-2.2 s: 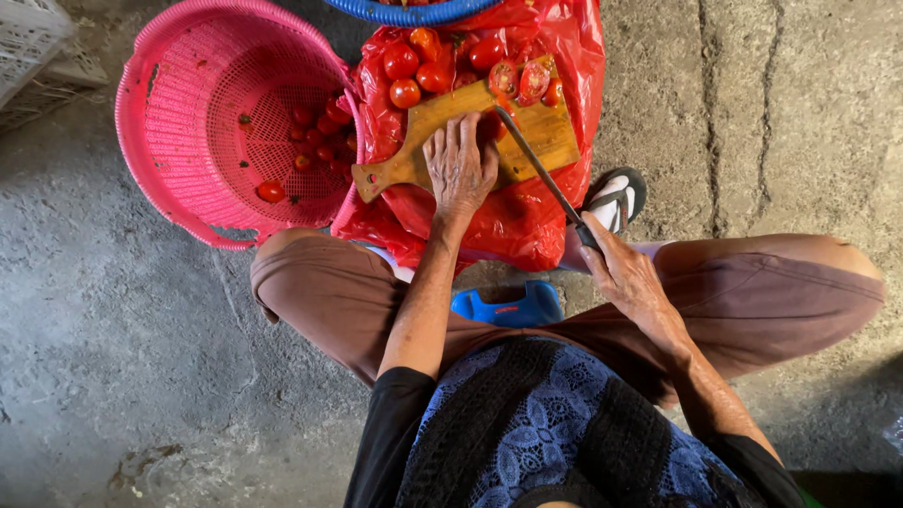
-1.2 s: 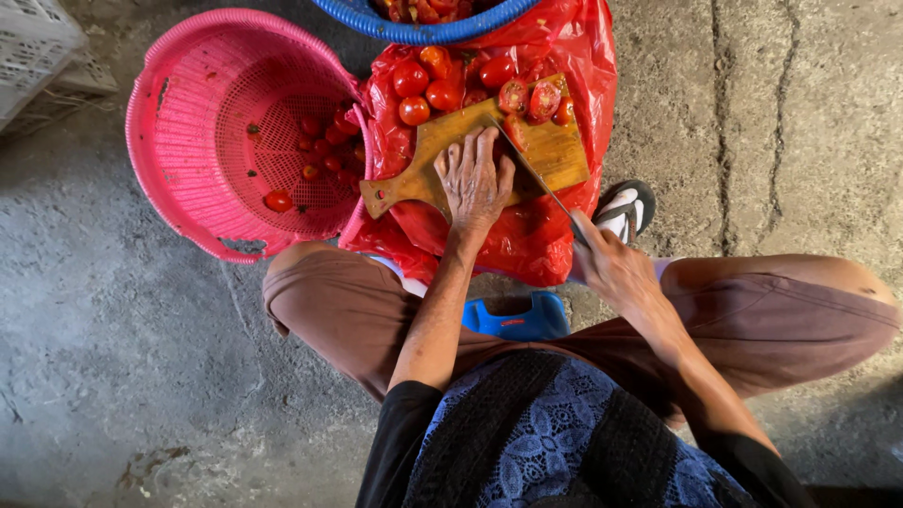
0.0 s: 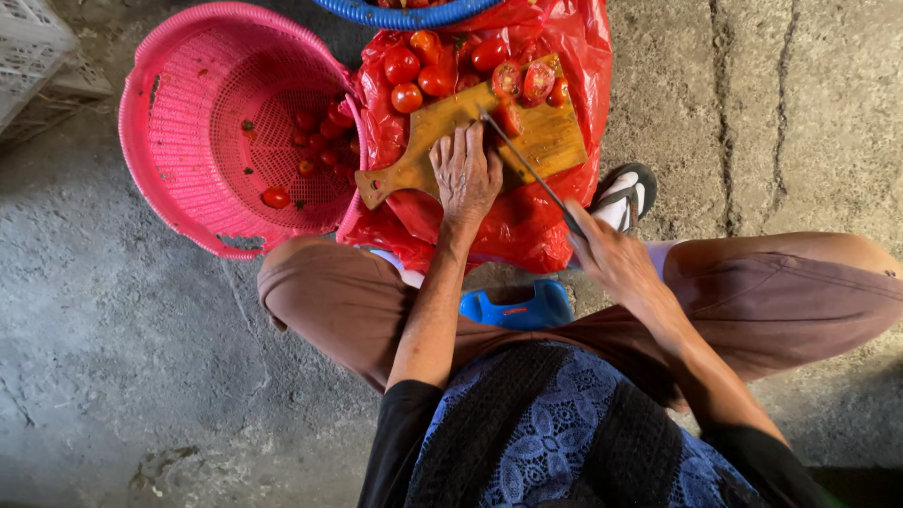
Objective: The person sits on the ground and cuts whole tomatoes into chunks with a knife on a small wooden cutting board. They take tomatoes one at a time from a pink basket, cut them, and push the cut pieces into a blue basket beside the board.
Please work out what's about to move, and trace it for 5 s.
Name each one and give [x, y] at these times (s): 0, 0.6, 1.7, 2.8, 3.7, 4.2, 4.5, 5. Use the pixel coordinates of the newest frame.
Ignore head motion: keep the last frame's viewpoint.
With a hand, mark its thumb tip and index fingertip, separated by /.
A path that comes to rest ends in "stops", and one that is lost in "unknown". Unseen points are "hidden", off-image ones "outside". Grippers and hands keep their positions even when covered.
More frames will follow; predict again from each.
knife with dark handle: [538, 178] [542, 183] [511, 136] [516, 153] [566, 144] [523, 179] [529, 157] [543, 177]
red tomato: [487, 135] [487, 139] [492, 152] [487, 142] [510, 121] stops
oval red tomato: [490, 54] [490, 54] [490, 54] [490, 54] [483, 44] [405, 78] [463, 129] [477, 133]
left hand: [490, 151]/[477, 119] [488, 153]/[480, 120] [483, 137]/[480, 114] [476, 137]/[473, 120] [484, 53]/[471, 19] [417, 84]/[396, 65] [467, 128]/[448, 110] [472, 146]/[461, 115]
right hand: [574, 240]/[572, 201] [586, 253]/[585, 213] [550, 209]/[555, 168] [555, 221]/[552, 189] [589, 215]/[598, 177] [563, 238]/[564, 201] [567, 226]/[569, 186] [582, 249]/[586, 207]

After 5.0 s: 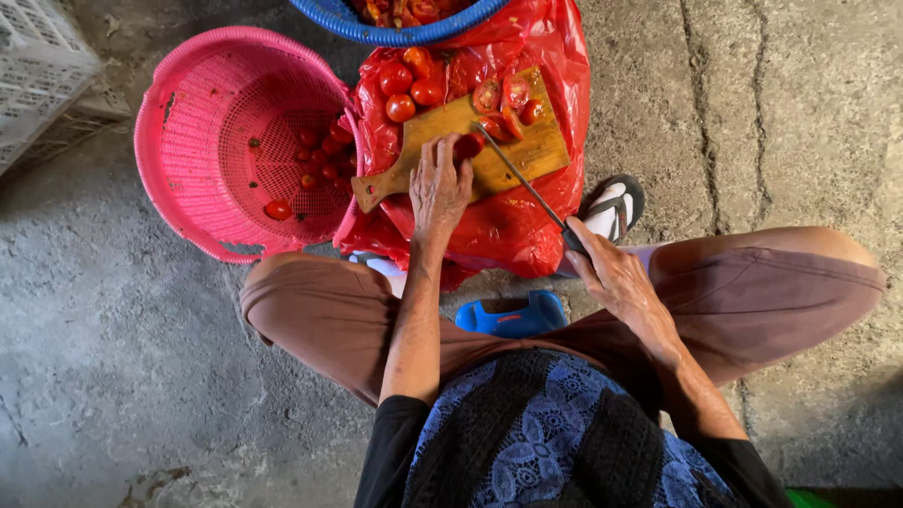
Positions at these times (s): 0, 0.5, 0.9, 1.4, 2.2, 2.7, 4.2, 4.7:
knife with dark handle: [532, 190] [519, 188] [530, 199] [525, 197] [500, 182] [490, 171] [482, 172] [510, 198]
right hand: [572, 259]/[574, 218] [557, 254]/[556, 213] [571, 260]/[568, 222] [564, 260]/[564, 221] [546, 253]/[542, 213] [531, 238]/[530, 199] [532, 241]/[530, 202] [551, 256]/[548, 218]

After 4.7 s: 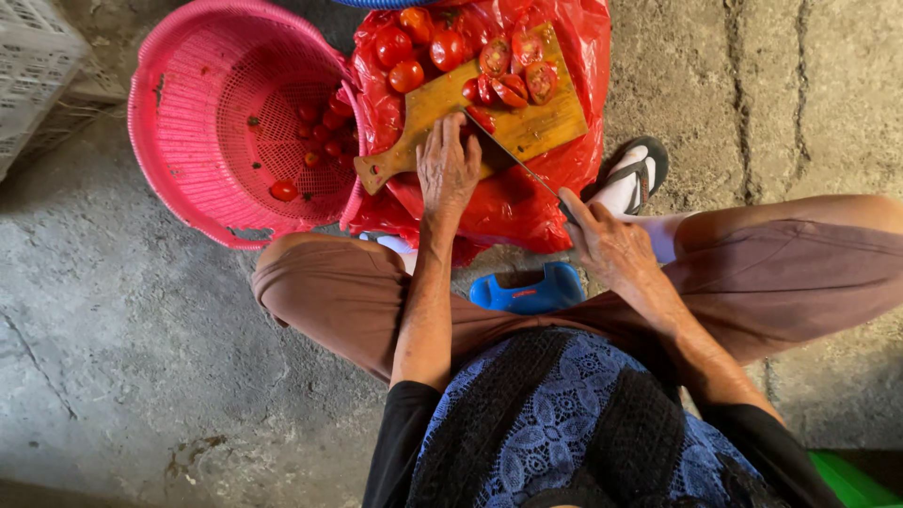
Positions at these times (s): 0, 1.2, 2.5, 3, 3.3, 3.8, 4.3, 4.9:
knife with dark handle: [525, 168] [540, 176] [529, 172] [513, 184] [529, 158] [522, 159] [528, 152] [537, 163]
oval red tomato: [470, 128] [481, 121] [479, 118] [498, 115] [498, 115] [498, 115] hidden hidden
plump red tomato: [449, 49] [449, 49] [449, 49] [449, 49] [449, 49] [447, 49] [471, 116] [464, 119]
left hand: [471, 137]/[462, 117] [476, 145]/[461, 112] [474, 144]/[469, 121] [408, 116]/[412, 114] [425, 77]/[419, 56] [456, 60]/[441, 35] [452, 117]/[448, 102] [477, 136]/[456, 106]
right hand: [569, 229]/[566, 189] [590, 248]/[589, 203] [575, 236]/[571, 195] [572, 243]/[567, 204] [576, 222]/[570, 182] [568, 221]/[568, 184] [569, 217]/[571, 182] [576, 227]/[579, 189]

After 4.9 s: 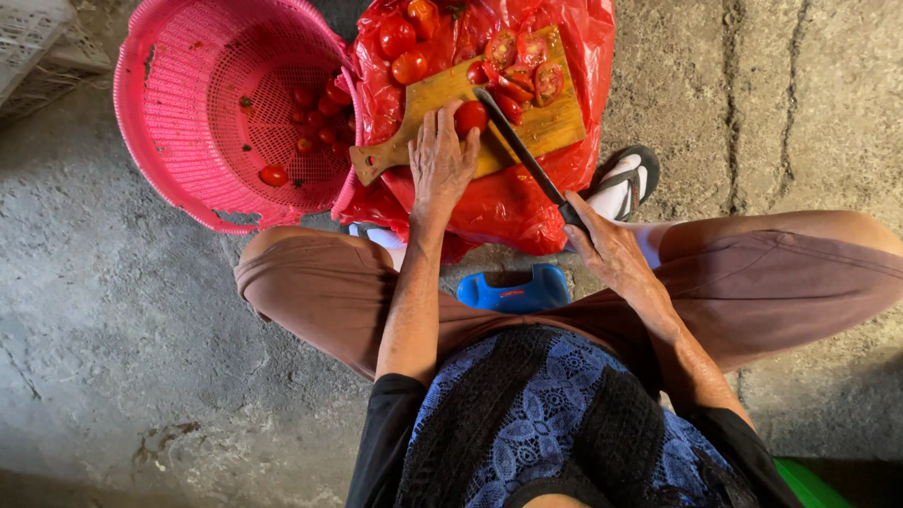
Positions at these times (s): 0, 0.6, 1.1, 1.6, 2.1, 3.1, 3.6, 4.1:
knife with dark handle: [532, 165] [539, 162] [542, 175] [549, 184] [553, 189] [538, 176] [549, 176] [535, 176]
plump red tomato: [470, 119] [480, 140] [470, 131] [482, 135] stops
left hand: [475, 134]/[455, 102] [486, 158]/[476, 127] [479, 160]/[469, 131] [486, 153]/[477, 118] [487, 157]/[480, 119] [486, 153]/[476, 115] [487, 145]/[476, 115] [484, 153]/[470, 116]
right hand: [567, 230]/[572, 193] [579, 238]/[584, 196] [582, 251]/[588, 209] [593, 258]/[593, 215] [602, 265]/[598, 222] [581, 250]/[581, 208] [593, 243]/[592, 206] [580, 249]/[578, 205]

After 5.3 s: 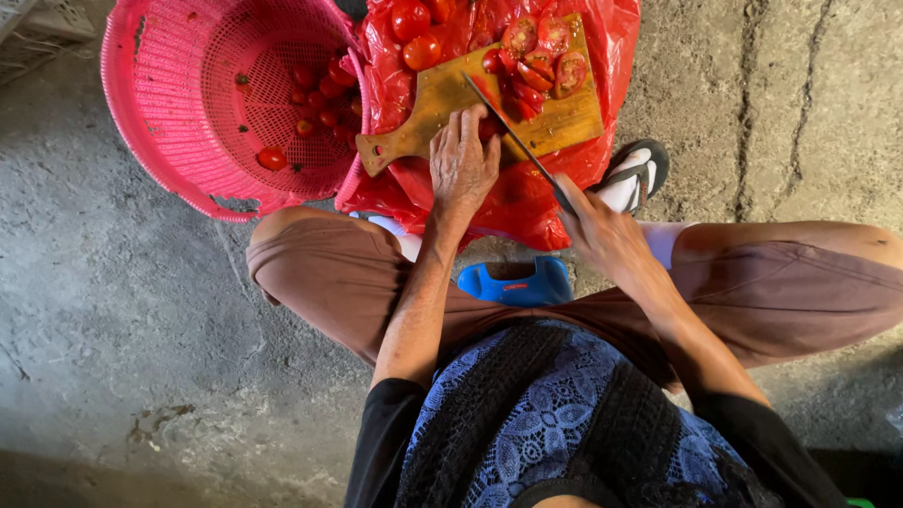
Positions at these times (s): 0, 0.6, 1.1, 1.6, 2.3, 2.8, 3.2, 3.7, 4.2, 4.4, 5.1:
knife with dark handle: [522, 147] [539, 156] [535, 155] [548, 176] [549, 173] [537, 161] [520, 155] [534, 176] [529, 141] [537, 146] [500, 130]
right hand: [562, 216]/[563, 173] [575, 224]/[577, 183] [571, 220]/[574, 180] [593, 246]/[594, 204] [600, 246]/[597, 202] [588, 234]/[585, 189] [569, 225]/[567, 184] [585, 245]/[581, 201] [569, 204]/[571, 165] [582, 224]/[583, 180] [542, 200]/[543, 156]

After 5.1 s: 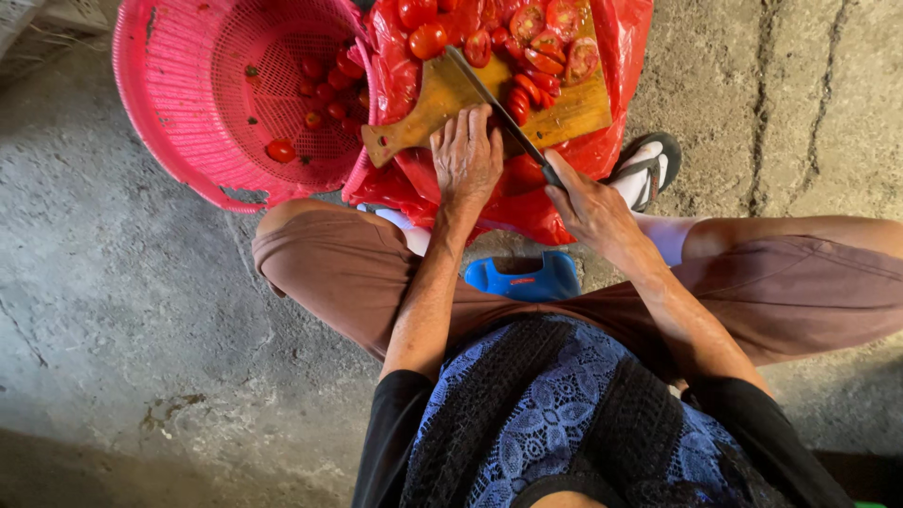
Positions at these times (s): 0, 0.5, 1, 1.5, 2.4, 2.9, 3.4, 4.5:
knife with dark handle: [509, 123] [542, 156] [536, 151] [540, 146] [541, 142] [538, 147] [531, 150] [532, 153]
plump red tomato: [494, 124] [508, 113] stops
small red tomato: [429, 41] [429, 41] [429, 41] [429, 41] [429, 41] [429, 41] [437, 29] [476, 124]
left hand: [497, 132]/[487, 106] outside outside [392, 176]/[394, 178] [457, 217]/[454, 213] [421, 34]/[402, 13] [432, 40]/[415, 22] [476, 130]/[454, 87]
right hand: [550, 193]/[553, 149] [592, 226]/[593, 186] [578, 219]/[581, 178] [583, 210]/[587, 171] [584, 208]/[587, 167] [579, 219]/[582, 178] [575, 216]/[579, 180] [570, 217]/[576, 181]

